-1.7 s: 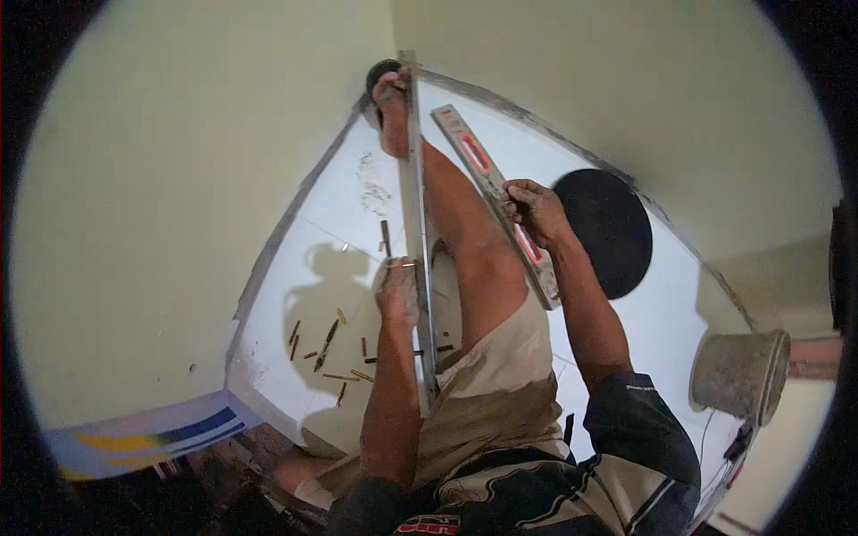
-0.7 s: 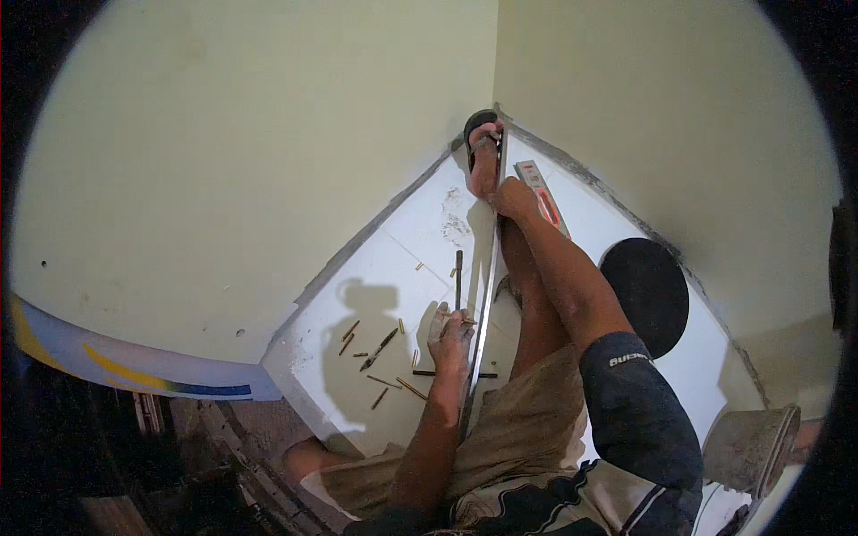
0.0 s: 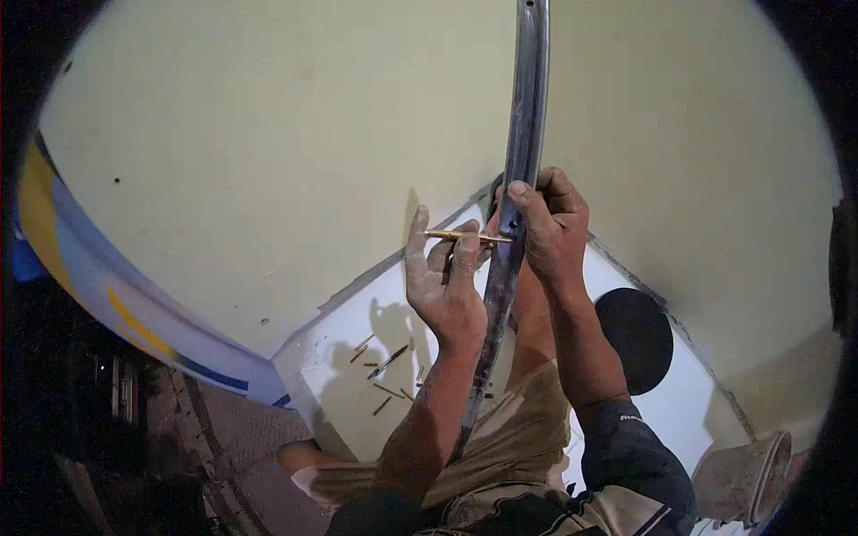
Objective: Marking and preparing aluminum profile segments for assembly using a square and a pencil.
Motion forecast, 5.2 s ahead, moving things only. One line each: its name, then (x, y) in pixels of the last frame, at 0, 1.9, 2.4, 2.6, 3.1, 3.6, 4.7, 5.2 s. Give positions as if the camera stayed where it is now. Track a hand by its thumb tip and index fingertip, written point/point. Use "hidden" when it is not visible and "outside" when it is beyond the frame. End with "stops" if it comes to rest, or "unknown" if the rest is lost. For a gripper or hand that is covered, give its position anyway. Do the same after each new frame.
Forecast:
long metal profile bar: (509, 234) (299, 274) (279, 286) (276, 286) (262, 296) (267, 305) (253, 311) (261, 302)
brass anchor bolt: (466, 237) (276, 300) (258, 309) (254, 310) (249, 311) (255, 315) (255, 315) (246, 311)
small metal nut: hidden hidden hidden hidden (437, 377) (287, 308) hidden hidden
left hand: (469, 235)/(421, 211) (332, 307)/(233, 300) (310, 309)/(221, 308) (307, 313)/(218, 309) (282, 330)/(226, 308) (268, 341)/(241, 311) (251, 343)/(254, 312) (256, 337)/(260, 312)
right hand: (514, 184)/(522, 198) (317, 262)/(303, 242) (284, 281)/(277, 260) (288, 281)/(281, 261) (445, 366)/(437, 368) (302, 312)/(294, 304) (375, 283)/(367, 283) (372, 328)/(369, 319)

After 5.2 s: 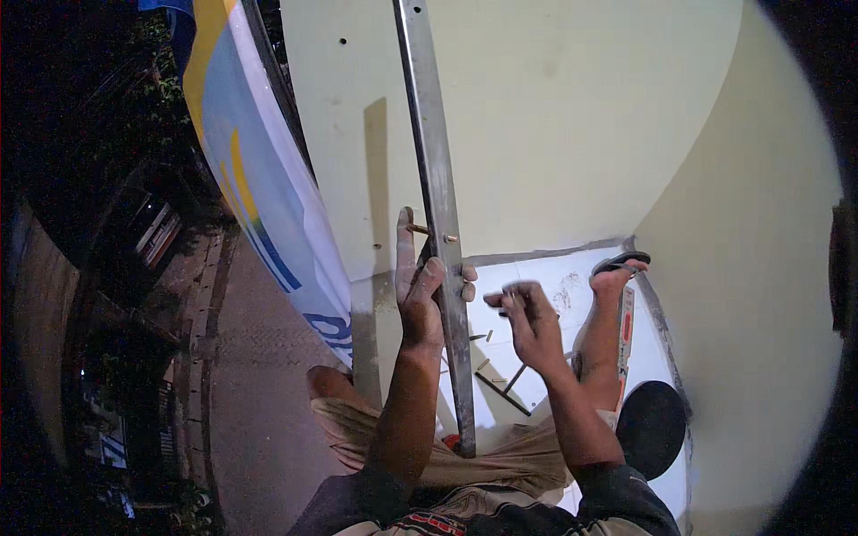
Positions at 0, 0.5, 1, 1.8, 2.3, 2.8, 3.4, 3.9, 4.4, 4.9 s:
long metal profile bar: (444, 230) (459, 227) (460, 227) (472, 231) (477, 231) (480, 236) (500, 245) (481, 243) (484, 214) (487, 201)
brass anchor bolt: (424, 230) (431, 239) (430, 241) (440, 244) (445, 246) (448, 248) (465, 249) (447, 245) (451, 224) (452, 213)
small metal nut: hidden (474, 243) (471, 242) (486, 246) (491, 247) (495, 250) hidden hidden (500, 235) (504, 225)
left hand: (428, 257)/(428, 238) (463, 269)/(402, 221) (462, 270)/(398, 227) (476, 272)/(407, 227) (481, 277)/(410, 229) (485, 282)/(413, 232) (506, 293)/(430, 230) (487, 277)/(418, 229) (489, 256)/(421, 206) (489, 247)/(417, 198)
right hand: (507, 303)/(505, 296) (484, 258)/(485, 234) (480, 256)/(484, 233) (495, 256)/(498, 236) (499, 262)/(496, 238) (506, 260)/(505, 251) (552, 250)/(540, 249) (529, 261)/(511, 238) (525, 254)/(513, 227) (522, 246)/(512, 216)

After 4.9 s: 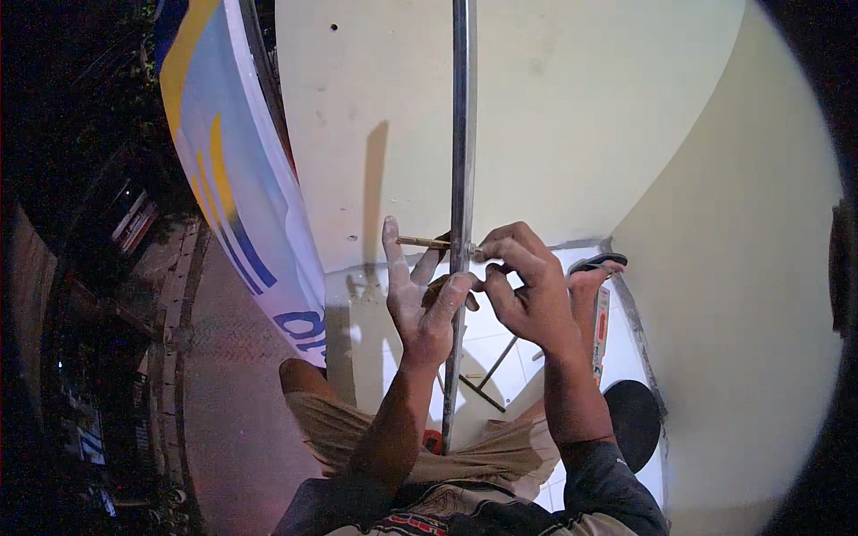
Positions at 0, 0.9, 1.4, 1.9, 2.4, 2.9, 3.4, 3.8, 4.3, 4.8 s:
long metal profile bar: (461, 230) (463, 242) (471, 241) (466, 236) (471, 237) (475, 239) (496, 236) (498, 237) (486, 244) (474, 244)
brass anchor bolt: (428, 243) (430, 255) (437, 252) (430, 249) (428, 253) (428, 260) (449, 254) (449, 251) (443, 255) (432, 254)
small metal nut: (477, 252) (476, 262) (486, 258) (479, 256) (482, 255) (493, 256) (505, 257) (515, 258) (500, 263) (494, 263)
left hand: (465, 278)/(392, 225) (468, 292)/(391, 234) (443, 266)/(409, 228) (438, 257)/(408, 229) (437, 258)/(405, 234) (438, 266)/(401, 244) (461, 257)/(438, 239) (459, 253)/(440, 240) (456, 255)/(423, 228) (446, 259)/(414, 229)
right hand: (495, 271)/(485, 244) (483, 266)/(490, 255) (490, 265)/(497, 263) (481, 261)/(489, 255) (481, 265)/(493, 257) (482, 265)/(494, 270) (506, 259)/(519, 258) (507, 268)/(513, 247) (503, 271)/(512, 257) (493, 280)/(500, 259)

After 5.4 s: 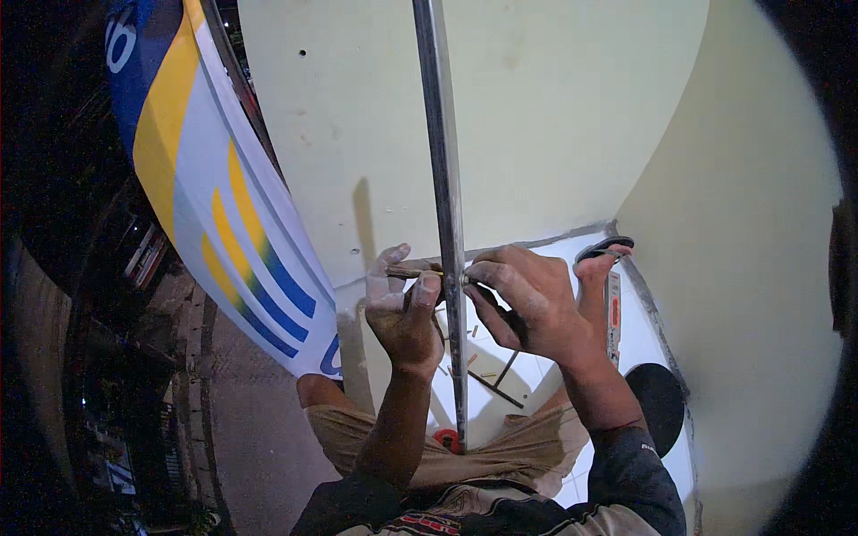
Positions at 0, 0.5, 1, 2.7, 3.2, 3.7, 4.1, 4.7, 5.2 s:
long metal profile bar: (453, 261) (456, 261) (458, 246) (356, 360) (239, 377) (363, 370) (412, 355) (414, 358) (405, 365)
thin metal rod: hidden hidden hidden hidden (436, 357) (436, 357) (436, 357) (485, 341) (466, 381)
right hand: (476, 288)/(478, 271) (474, 293)/(491, 286) (467, 327)/(476, 280) (432, 347)/(438, 318) (452, 318)/(451, 317) (450, 366)/(456, 363) (445, 367)/(446, 363) (485, 361)/(484, 358) (462, 390)/(471, 389)

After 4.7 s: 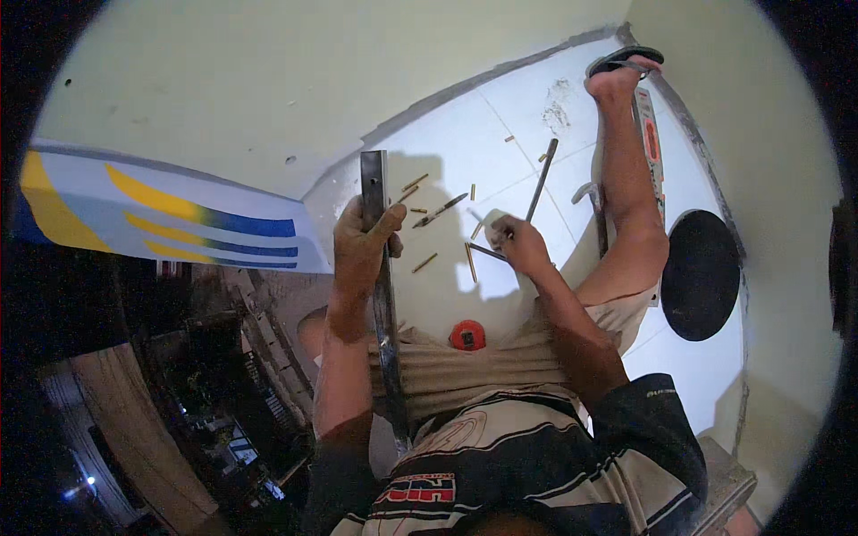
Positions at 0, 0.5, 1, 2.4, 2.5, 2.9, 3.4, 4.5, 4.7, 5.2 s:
long metal profile bar: (382, 288) (379, 293) (383, 294) (388, 299) (388, 300) (389, 297) (384, 295) (382, 301) stops
brass anchor bolt: (471, 263) (471, 263) (471, 256) (424, 244) (424, 245) (424, 246) (415, 246) (411, 254) (417, 251) (412, 226)
thin metal rod: (479, 220) (454, 310) stops
left hand: (403, 206)/(390, 213) (384, 206)/(381, 213) (388, 208)/(387, 210) (408, 224)/(398, 220) (409, 223)/(399, 219) (405, 224)/(400, 222) stops
right hand: (495, 231)/(493, 226) (476, 270)/(488, 264) (468, 267)/(480, 256) (494, 244)/(492, 238) (500, 231)/(499, 224) (517, 151)/(513, 143) (438, 268)/(440, 260) (428, 272)/(433, 264) (419, 256)/(425, 246) (441, 206)/(439, 199)

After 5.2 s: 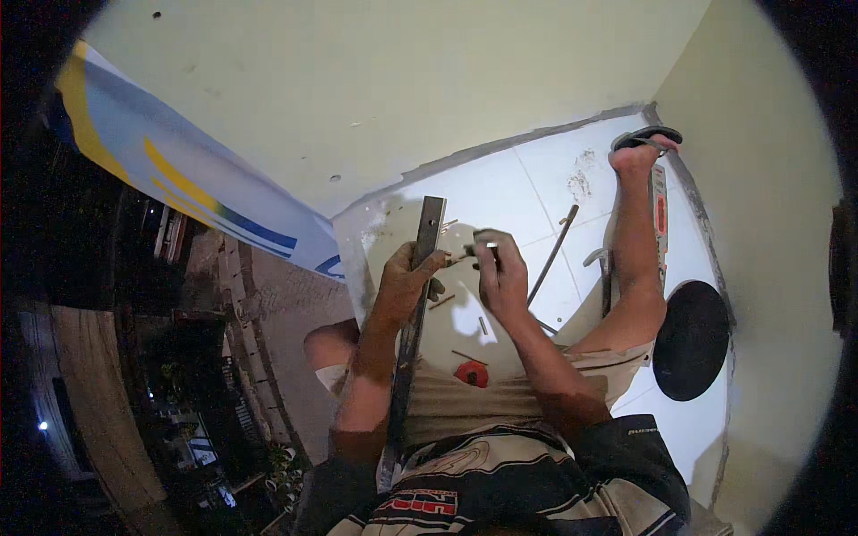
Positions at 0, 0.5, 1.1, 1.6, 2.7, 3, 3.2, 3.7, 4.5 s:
long metal profile bar: (412, 328) (431, 316) (445, 316) (448, 308) (452, 304) (452, 304) (440, 302) (446, 312) (395, 302)
left hand: (442, 255)/(440, 253) (459, 234)/(457, 225) (473, 242)/(476, 234) (472, 241)/(480, 237) (473, 242)/(489, 237) (473, 241)/(486, 235) (464, 232)/(478, 228) (477, 240)/(484, 234) (401, 219)/(411, 217)
right hand: (480, 248)/(478, 241) (469, 236)/(468, 229) (494, 240)/(487, 232) (498, 241)/(490, 233) (495, 248)/(483, 235) (505, 252)/(503, 229) (567, 262)/(571, 248) (562, 320)/(565, 313) (602, 289)/(614, 293)

